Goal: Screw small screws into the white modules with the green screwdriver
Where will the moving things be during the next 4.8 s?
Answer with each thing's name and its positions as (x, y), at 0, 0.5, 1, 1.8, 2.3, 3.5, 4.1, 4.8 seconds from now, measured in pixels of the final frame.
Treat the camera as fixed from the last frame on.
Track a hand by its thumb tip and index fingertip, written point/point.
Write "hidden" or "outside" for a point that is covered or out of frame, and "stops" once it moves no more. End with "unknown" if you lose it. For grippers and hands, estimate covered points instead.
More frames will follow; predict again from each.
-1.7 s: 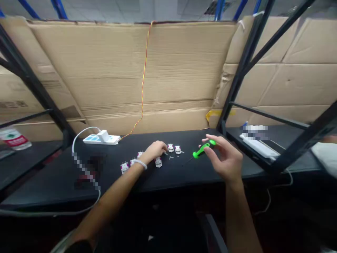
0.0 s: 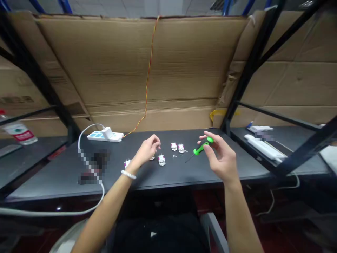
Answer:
left hand: (158, 144)/(158, 145) (150, 162)/(152, 161) (152, 163)/(156, 162) (152, 163)/(159, 163) (151, 163)/(157, 164) (158, 161)/(162, 163) (160, 160)/(163, 162) (158, 162)/(163, 165)

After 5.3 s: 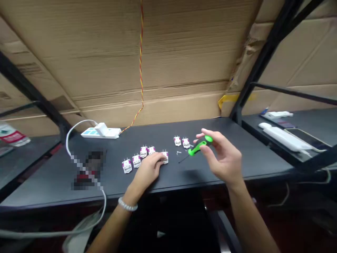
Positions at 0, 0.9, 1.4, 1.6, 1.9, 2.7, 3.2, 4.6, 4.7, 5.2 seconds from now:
green and black screwdriver: (196, 149) (171, 144) (165, 143) (163, 142) stops
right hand: (201, 147)/(200, 132) (175, 142)/(173, 126) (165, 142)/(161, 130) (157, 142)/(155, 129) (153, 141)/(152, 129) (154, 143)/(152, 131) (158, 142)/(152, 132) (158, 142)/(154, 130) (160, 141)/(154, 128) (163, 141)/(156, 130)

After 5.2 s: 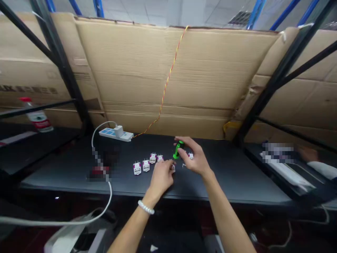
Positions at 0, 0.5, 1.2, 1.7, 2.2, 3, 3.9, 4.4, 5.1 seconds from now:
green and black screwdriver: (177, 152) (178, 160) (173, 159) (169, 158) (168, 158) (172, 158) stops
white and purple module: (173, 168) (172, 175) stops
left hand: (169, 171)/(176, 168) (167, 179)/(173, 176) (167, 179)/(175, 176) (166, 180)/(175, 176) (167, 180)/(174, 175) (167, 179)/(171, 176) (168, 179)/(170, 180) (168, 179)/(171, 180) (169, 179)/(173, 180)
right hand: (179, 149)/(175, 140) (177, 159)/(175, 146) (177, 158)/(172, 144) (170, 156)/(163, 145) (167, 156)/(162, 146) (172, 154)/(167, 145) (173, 155)/(168, 144) (170, 156)/(166, 145) (176, 154)/(169, 144)

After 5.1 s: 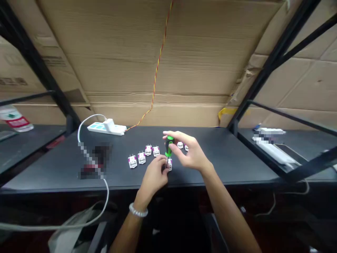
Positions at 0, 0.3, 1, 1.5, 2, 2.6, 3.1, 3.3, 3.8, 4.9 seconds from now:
green and black screwdriver: (168, 150) (167, 149) (170, 151) (167, 152) (168, 150) (171, 150) (168, 151) (168, 150) (168, 150) (187, 144)
right hand: (171, 145)/(163, 134) (165, 150)/(161, 134) (165, 151)/(163, 140) (167, 150)/(160, 136) (170, 147)/(161, 136) (164, 151)/(163, 140) (167, 150)/(161, 135) (168, 150)/(159, 136) (171, 150)/(160, 136) (191, 143)/(190, 125)

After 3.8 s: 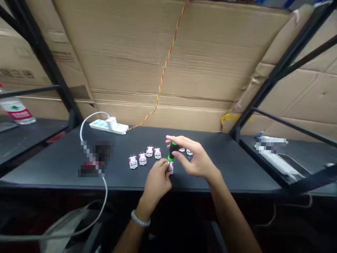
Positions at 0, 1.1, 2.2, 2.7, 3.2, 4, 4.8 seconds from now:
green and black screwdriver: (172, 153) (192, 148) (212, 147) (204, 148) (208, 148) (217, 148) (218, 149)
left hand: (165, 173)/(171, 173) (166, 171)/(172, 174) (178, 158)/(181, 161) unknown
right hand: (175, 153)/(165, 138) (197, 147)/(196, 129) (228, 145)/(226, 139) (223, 145)/(217, 141) (227, 145)/(222, 141) (238, 145)/(232, 140) (239, 145)/(235, 139)

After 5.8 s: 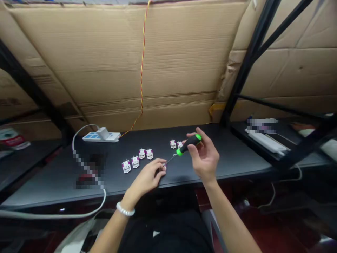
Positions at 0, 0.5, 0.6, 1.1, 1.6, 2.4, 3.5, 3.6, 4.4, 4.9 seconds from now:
green and black screwdriver: (184, 148) (175, 151) (174, 152) (174, 152) (173, 154) (157, 152) (161, 152) (161, 152) (161, 153) (158, 154)
right hand: (188, 145)/(196, 131) (175, 152)/(181, 134) (175, 152)/(180, 134) (178, 153)/(181, 134) (177, 154)/(180, 136) (160, 149)/(153, 137) (161, 150)/(157, 137) (163, 150)/(158, 137) (163, 151)/(155, 139) (155, 153)/(151, 141)

